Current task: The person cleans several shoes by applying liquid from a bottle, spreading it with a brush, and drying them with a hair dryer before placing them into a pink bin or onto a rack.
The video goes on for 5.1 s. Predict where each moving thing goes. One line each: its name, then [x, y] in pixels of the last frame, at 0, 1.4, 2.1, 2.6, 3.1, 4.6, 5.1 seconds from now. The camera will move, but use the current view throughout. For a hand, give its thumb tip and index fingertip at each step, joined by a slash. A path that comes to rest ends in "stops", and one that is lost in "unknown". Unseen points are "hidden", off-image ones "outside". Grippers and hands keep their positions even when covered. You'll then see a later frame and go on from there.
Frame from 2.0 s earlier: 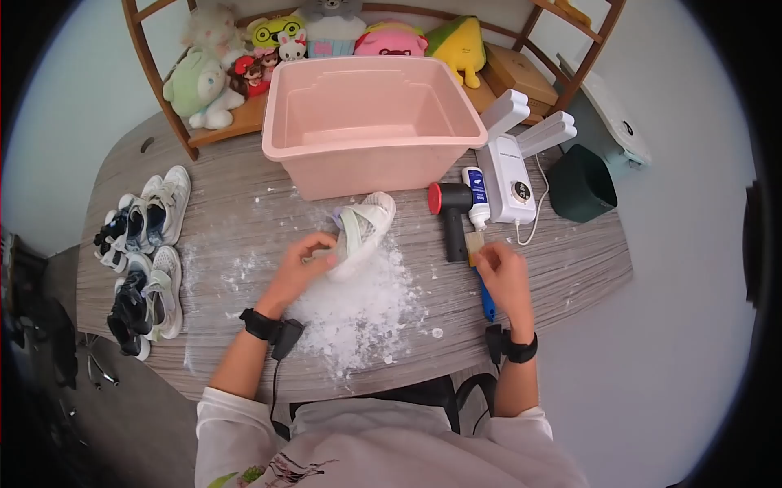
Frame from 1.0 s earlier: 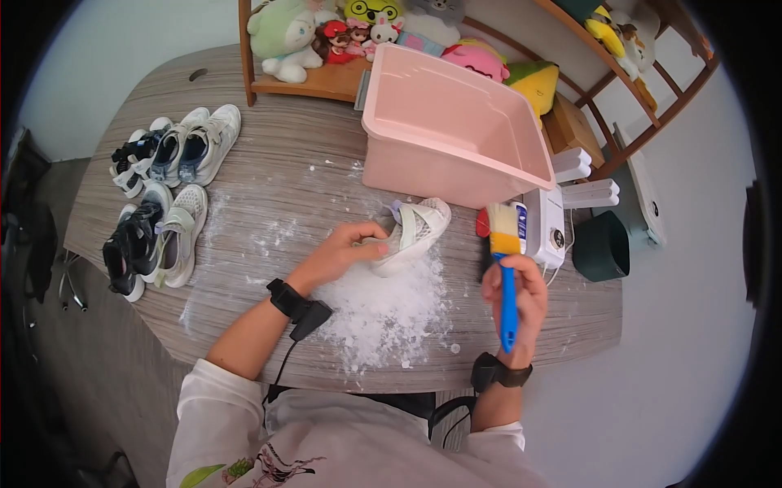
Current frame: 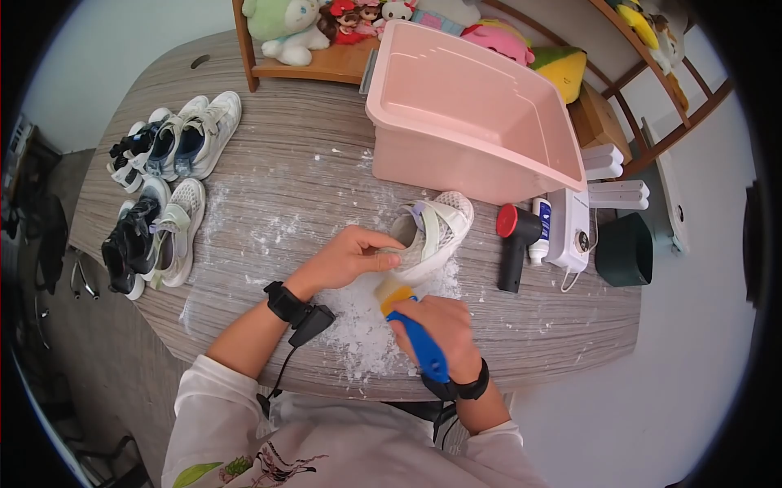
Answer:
blue-handled paintbrush: [411, 322] [466, 307] [470, 309] [479, 300] [502, 274] [529, 259] [523, 248]
left hand: [397, 261]/[405, 254] [397, 254]/[403, 253] [402, 268]/[395, 258] [401, 266]/[393, 260] [403, 267]/[393, 264] [401, 268]/[394, 260] [384, 256]/[376, 239]
right hand: [392, 321]/[398, 306] [452, 294]/[448, 290] [458, 299]/[454, 290] [476, 289]/[465, 279] [506, 263]/[491, 256] [534, 251]/[523, 244] [524, 243]/[522, 234]

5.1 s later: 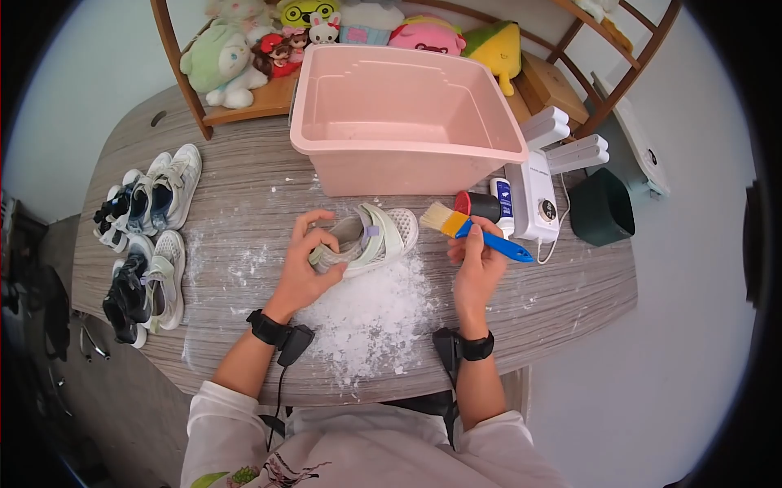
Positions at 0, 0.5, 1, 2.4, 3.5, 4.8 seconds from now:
white mesh shoe with pale green straps: [368, 239] [364, 234] [366, 237] [353, 268] [345, 279] [345, 298]
blue-handled paintbrush: [474, 232] [469, 236] [467, 247] [453, 262] [431, 255] [426, 245]
left hand: [342, 266]/[331, 253] [343, 256]/[331, 245] [342, 259]/[330, 248] [315, 233]/[315, 220] [317, 235]/[323, 223] [338, 251]/[348, 242]
right hand: [475, 226]/[471, 218] [469, 227]/[463, 224] [471, 235]/[461, 236] [456, 247]/[444, 253] [426, 244]/[416, 248] [428, 235]/[417, 236]

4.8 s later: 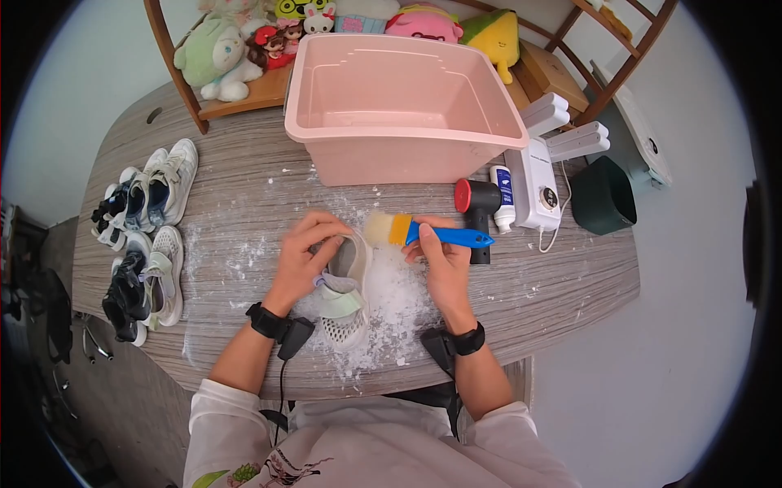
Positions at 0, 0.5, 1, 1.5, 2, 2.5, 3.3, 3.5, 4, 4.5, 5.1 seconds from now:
white mesh shoe with pale green straps: [345, 289] [343, 294] [345, 296] [347, 274] [351, 250] [358, 250] [357, 245] [357, 243] [362, 243] [378, 241] [376, 239]
blue-handled paintbrush: [426, 233] [431, 236] [430, 235] [425, 253] [510, 276] [505, 290] stops
white bottle with blue label: [502, 198] [502, 198] [502, 198] [502, 198] [502, 198] [502, 198] [503, 196] [518, 193] [496, 214] [493, 226] [467, 230]
left hand: [337, 240]/[346, 231] [343, 247]/[352, 238] [342, 245]/[352, 236] [321, 230]/[326, 218] [310, 223]/[306, 211] [316, 226]/[315, 220] [325, 242]/[327, 232] [321, 239]/[322, 229] [328, 244]/[327, 228] [358, 273]/[354, 248] [358, 263]/[335, 260]
right hand: [428, 223]/[417, 224] [426, 228]/[421, 224] [424, 226]/[416, 229] [417, 242]/[411, 251] [497, 262]/[515, 277] [501, 278]/[517, 280] [501, 222]/[516, 219] [516, 228]/[532, 224] [467, 232]/[471, 205] [462, 222]/[473, 211] [437, 237]/[454, 212]

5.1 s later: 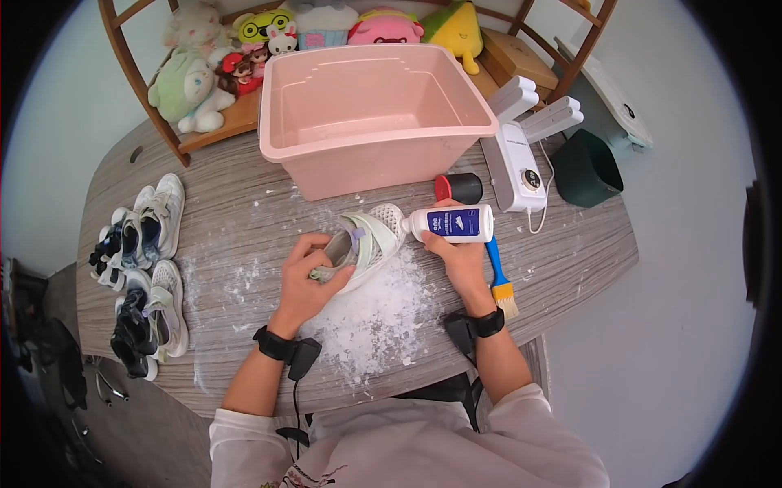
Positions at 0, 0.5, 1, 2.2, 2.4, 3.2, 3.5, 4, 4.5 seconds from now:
white mesh shoe with pale green straps: [363, 245] [349, 235] [351, 236] [349, 233] [350, 232] [351, 234] stops
white bottle with blue label: [451, 223] [427, 239] [421, 244] [404, 273] [385, 296] [360, 322] [340, 339] [392, 292] [433, 237]
left hand: [349, 271]/[326, 271] [338, 257]/[316, 266] [340, 258]/[317, 267] [338, 256]/[314, 267] [341, 257]/[316, 267] [347, 261]/[333, 264] [345, 262]/[334, 267] [339, 255]/[326, 262] [338, 259]/[323, 266]
right hand: [422, 234]/[436, 208] [401, 249]/[409, 220] [396, 257]/[401, 222] [382, 281]/[381, 251] [369, 297]/[362, 268] [360, 320]/[337, 290] [351, 331]/[319, 311] [373, 293]/[367, 265] [406, 247]/[415, 219]

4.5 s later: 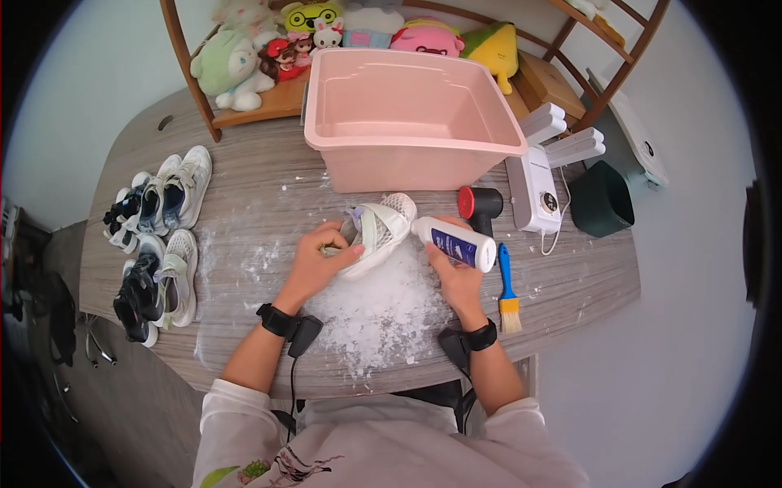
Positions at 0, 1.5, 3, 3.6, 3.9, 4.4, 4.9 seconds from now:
white mesh shoe with pale green straps: [375, 234] hidden [362, 287] [365, 308] [365, 298] [366, 294] [363, 282]
white bottle with blue label: [455, 243] [477, 231] [447, 239] [442, 235] [445, 250] [442, 256] [445, 259]
right hand: [427, 249]/[440, 224] [452, 237]/[452, 237] [419, 253]/[422, 242] [419, 246]/[420, 243] [416, 260]/[426, 239] [412, 266]/[422, 244] [415, 275]/[420, 255]

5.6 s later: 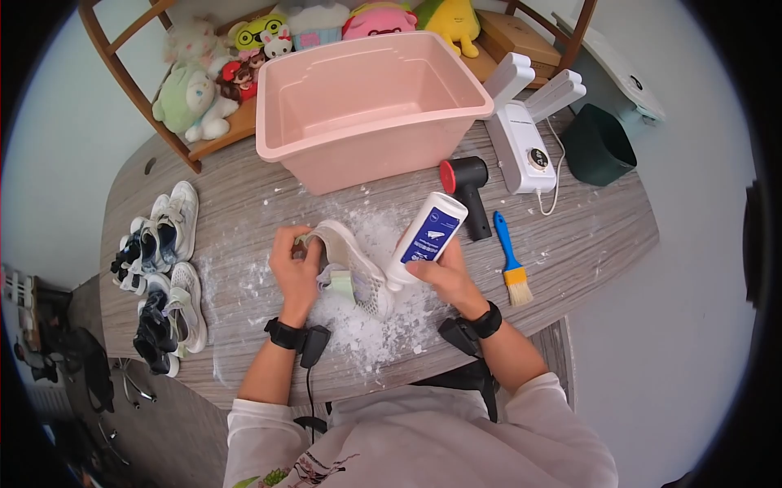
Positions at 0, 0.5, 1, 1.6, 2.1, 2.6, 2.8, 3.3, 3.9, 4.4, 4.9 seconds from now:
white mesh shoe with pale green straps: [351, 270] [351, 268] [361, 258] [359, 252] [361, 246] [362, 249] [364, 238] [372, 244] [364, 242] stops
white bottle with blue label: [426, 240] [421, 250] [471, 226] [529, 224] stops
black and red hair dryer: [466, 187] [466, 187] [466, 187] [466, 187] [466, 187] [466, 187] [466, 187] [466, 187] [464, 205] [435, 202] [447, 218]
left hand: [315, 238]/[311, 233] [314, 238]/[310, 233] [317, 239]/[308, 237] [322, 242]/[319, 224] [331, 247]/[324, 226] [353, 282]/[329, 243] [350, 276]/[326, 245] [355, 285]/[333, 248] [348, 277]/[330, 268] stops
right hand: [408, 267]/[404, 240] [411, 280]/[400, 256] [460, 249]/[467, 234] [535, 247]/[542, 227] [526, 248]/[543, 223] [524, 243]/[545, 225] [499, 259]/[521, 240] [429, 268]/[449, 249] [470, 230]/[483, 211] [455, 207]/[443, 206] [462, 225]/[449, 241]

